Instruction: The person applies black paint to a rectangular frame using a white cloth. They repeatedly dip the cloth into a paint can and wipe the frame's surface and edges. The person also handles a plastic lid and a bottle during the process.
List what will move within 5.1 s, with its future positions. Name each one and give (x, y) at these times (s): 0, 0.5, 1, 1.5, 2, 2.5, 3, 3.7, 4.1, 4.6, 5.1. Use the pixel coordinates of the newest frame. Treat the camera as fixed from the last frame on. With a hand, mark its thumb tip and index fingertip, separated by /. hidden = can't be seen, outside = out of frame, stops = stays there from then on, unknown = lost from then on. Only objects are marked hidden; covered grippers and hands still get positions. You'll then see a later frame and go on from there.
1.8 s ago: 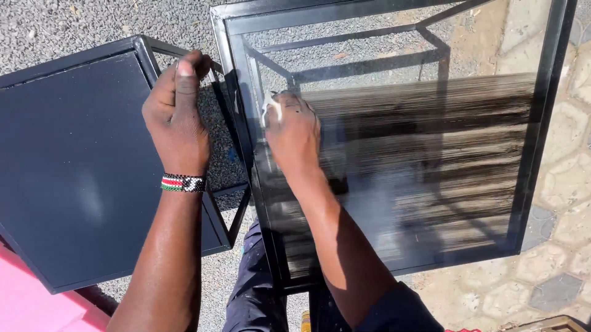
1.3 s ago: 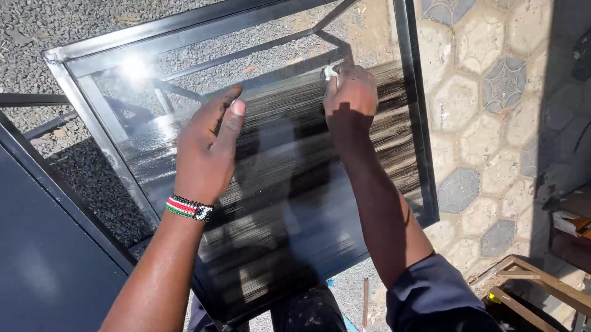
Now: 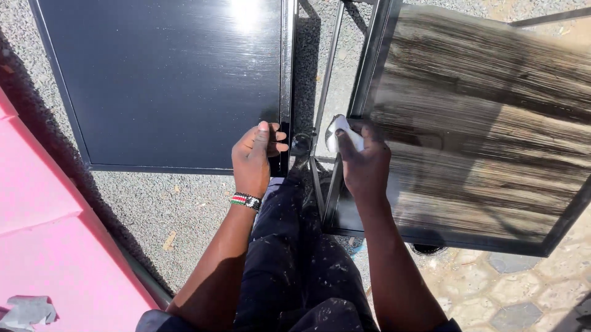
white paint-stained cloth: (343, 135) (355, 200) (337, 208) (350, 226) (393, 244) (433, 280) (409, 231) (386, 211) (402, 231) (406, 231) (426, 263)
small black-topped metal table: (171, 69) (176, 80) (156, 68) (178, 63) stops
left hand: (264, 124)/(280, 127) (299, 173)/(298, 154) (271, 157)/(264, 142) (303, 190)/(312, 194) (381, 261)/(375, 271) (425, 275)/(423, 279) (421, 270)/(411, 255) (417, 261)/(404, 245) (410, 253)/(402, 241) stops
right hand: (339, 133)/(345, 126) (352, 200)/(358, 189) (342, 206)/(350, 200) (365, 225)/(360, 219) (392, 254)/(397, 244) (432, 284)/(432, 284) (410, 234)/(410, 231) (382, 221)/(387, 221) (409, 234)/(408, 232) (419, 230)/(413, 228) (442, 260)/(430, 259)

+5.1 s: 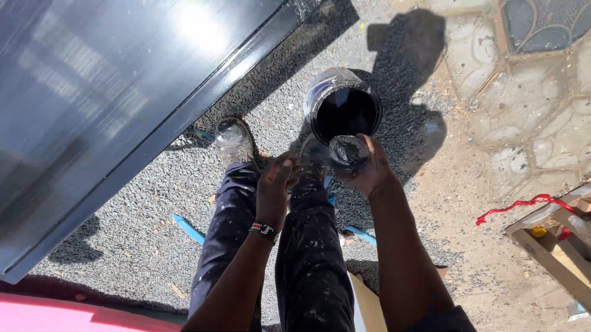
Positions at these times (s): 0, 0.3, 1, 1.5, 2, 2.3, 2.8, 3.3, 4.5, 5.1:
white paint-stained cloth: (348, 153) (346, 143) (338, 163) (318, 185) (59, 97) outside outside hidden hidden outside
left hand: (289, 161)/(293, 152) (276, 166)/(282, 154) (281, 169)/(286, 166) (180, 185)/(203, 181) outside outside outside outside unknown
right hand: (366, 131)/(354, 143) (358, 146)/(350, 147) (351, 144)/(342, 155) (337, 184)/(318, 160) (80, 104)/(64, 100) outside outside unknown

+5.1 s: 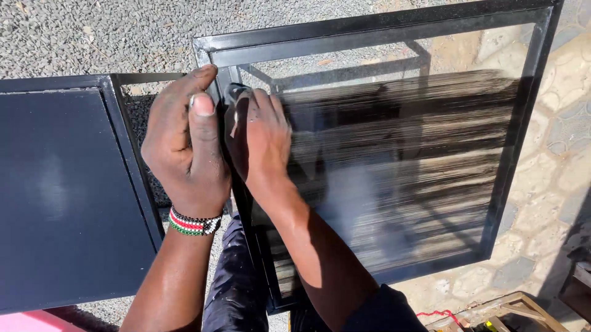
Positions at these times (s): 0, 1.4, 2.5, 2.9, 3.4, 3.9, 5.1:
white paint-stained cloth: (237, 96) (250, 147) (384, 242) (364, 213) (383, 236) (386, 239) (440, 197)
left hand: (206, 102)/(215, 77) (151, 173)/(175, 135) (401, 281)/(386, 266) (395, 267)/(387, 250) (396, 264)/(389, 248) (396, 267)/(389, 251) (361, 213)/(368, 207)
right hand: (235, 107)/(240, 105) (255, 147)/(261, 141) (384, 245)/(385, 246) (364, 220)/(366, 221) (387, 239)/(388, 238) (392, 238)/(394, 241) (460, 199)/(455, 188)

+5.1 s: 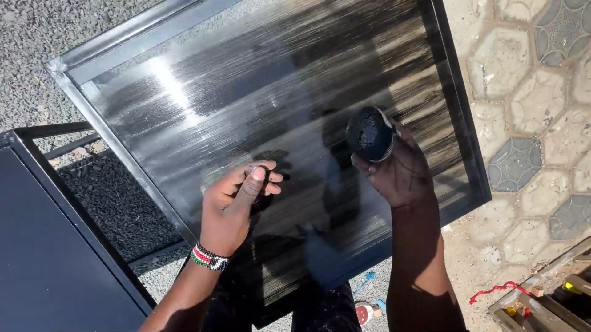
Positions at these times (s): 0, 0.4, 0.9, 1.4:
white paint-stained cloth: (371, 135) (297, 14) (315, 12) (303, 28)
left hand: (261, 173)/(276, 166) (47, 27)/(95, 33) outside outside
right hand: (393, 130)/(382, 119) (300, 4)/outside (305, 11)/(315, 18) (303, 28)/(313, 23)

